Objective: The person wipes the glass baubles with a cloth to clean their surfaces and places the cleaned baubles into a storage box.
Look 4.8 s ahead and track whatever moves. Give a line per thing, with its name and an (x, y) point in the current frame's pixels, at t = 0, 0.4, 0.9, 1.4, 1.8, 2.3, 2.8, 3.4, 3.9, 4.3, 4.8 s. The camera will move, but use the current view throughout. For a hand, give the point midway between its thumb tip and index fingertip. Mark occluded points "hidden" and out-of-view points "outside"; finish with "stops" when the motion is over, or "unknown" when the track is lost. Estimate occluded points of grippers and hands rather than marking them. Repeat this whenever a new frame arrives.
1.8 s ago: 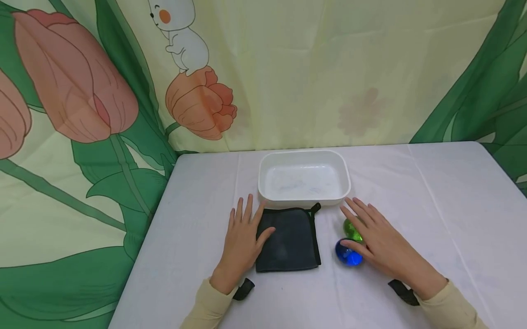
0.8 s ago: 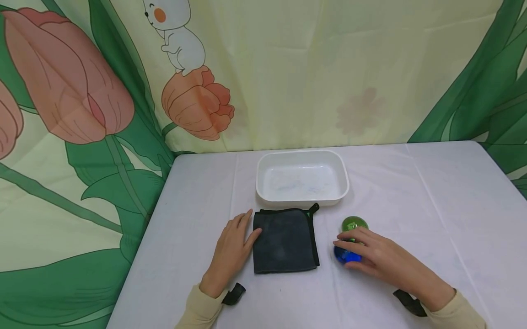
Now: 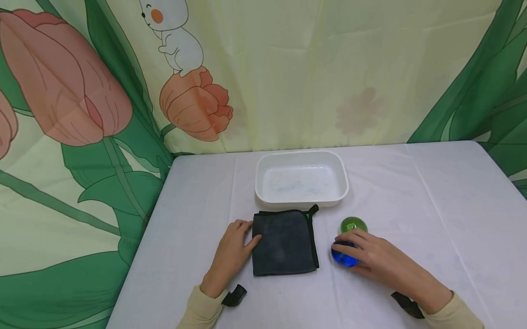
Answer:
dark grey cloth: (285, 242) (285, 242) (286, 242) (286, 243) (286, 242) (286, 239) (286, 234) (294, 231) (297, 228) (300, 224) (305, 222)
blue glass bauble: (345, 253) (345, 253) (342, 252) (338, 247) (337, 242) (332, 234) (328, 227) (322, 220) (317, 216) (318, 215) (319, 210)
left hand: (259, 230) (261, 232) (265, 231) (262, 231) (265, 228) (269, 223) (274, 215) (286, 209) (294, 203) (294, 209) (303, 216)
right hand: (345, 262) (344, 261) (340, 260) (338, 254) (337, 248) (329, 238) (326, 230) (322, 223) (316, 220) (318, 218) (320, 212)

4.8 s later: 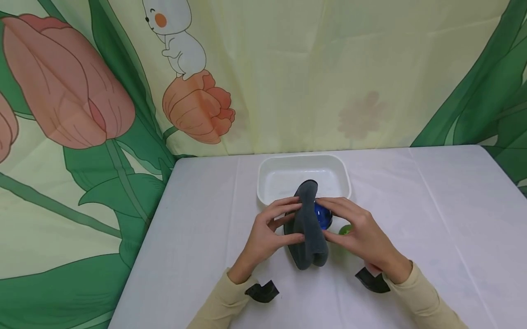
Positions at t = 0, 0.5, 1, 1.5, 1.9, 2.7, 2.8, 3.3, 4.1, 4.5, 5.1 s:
left hand: (305, 222) (311, 220) (315, 225) stops
right hand: (321, 218) (322, 222) (324, 226) (321, 220) (319, 221) (324, 230) (324, 229) (323, 223) (325, 232) (325, 229) (325, 223)

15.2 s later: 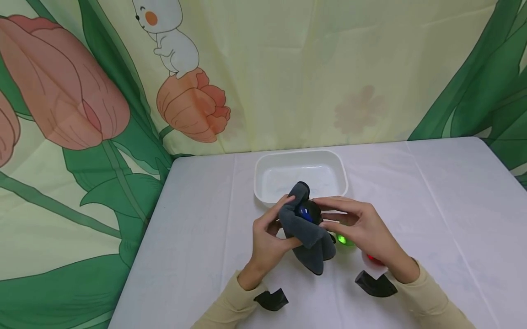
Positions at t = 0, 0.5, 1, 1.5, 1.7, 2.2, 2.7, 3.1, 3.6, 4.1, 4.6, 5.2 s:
right hand: (323, 215) (321, 223) (320, 223) (320, 219) (320, 226) (320, 225) (320, 223) (321, 225) (319, 215) (319, 226) (319, 223) (317, 216)

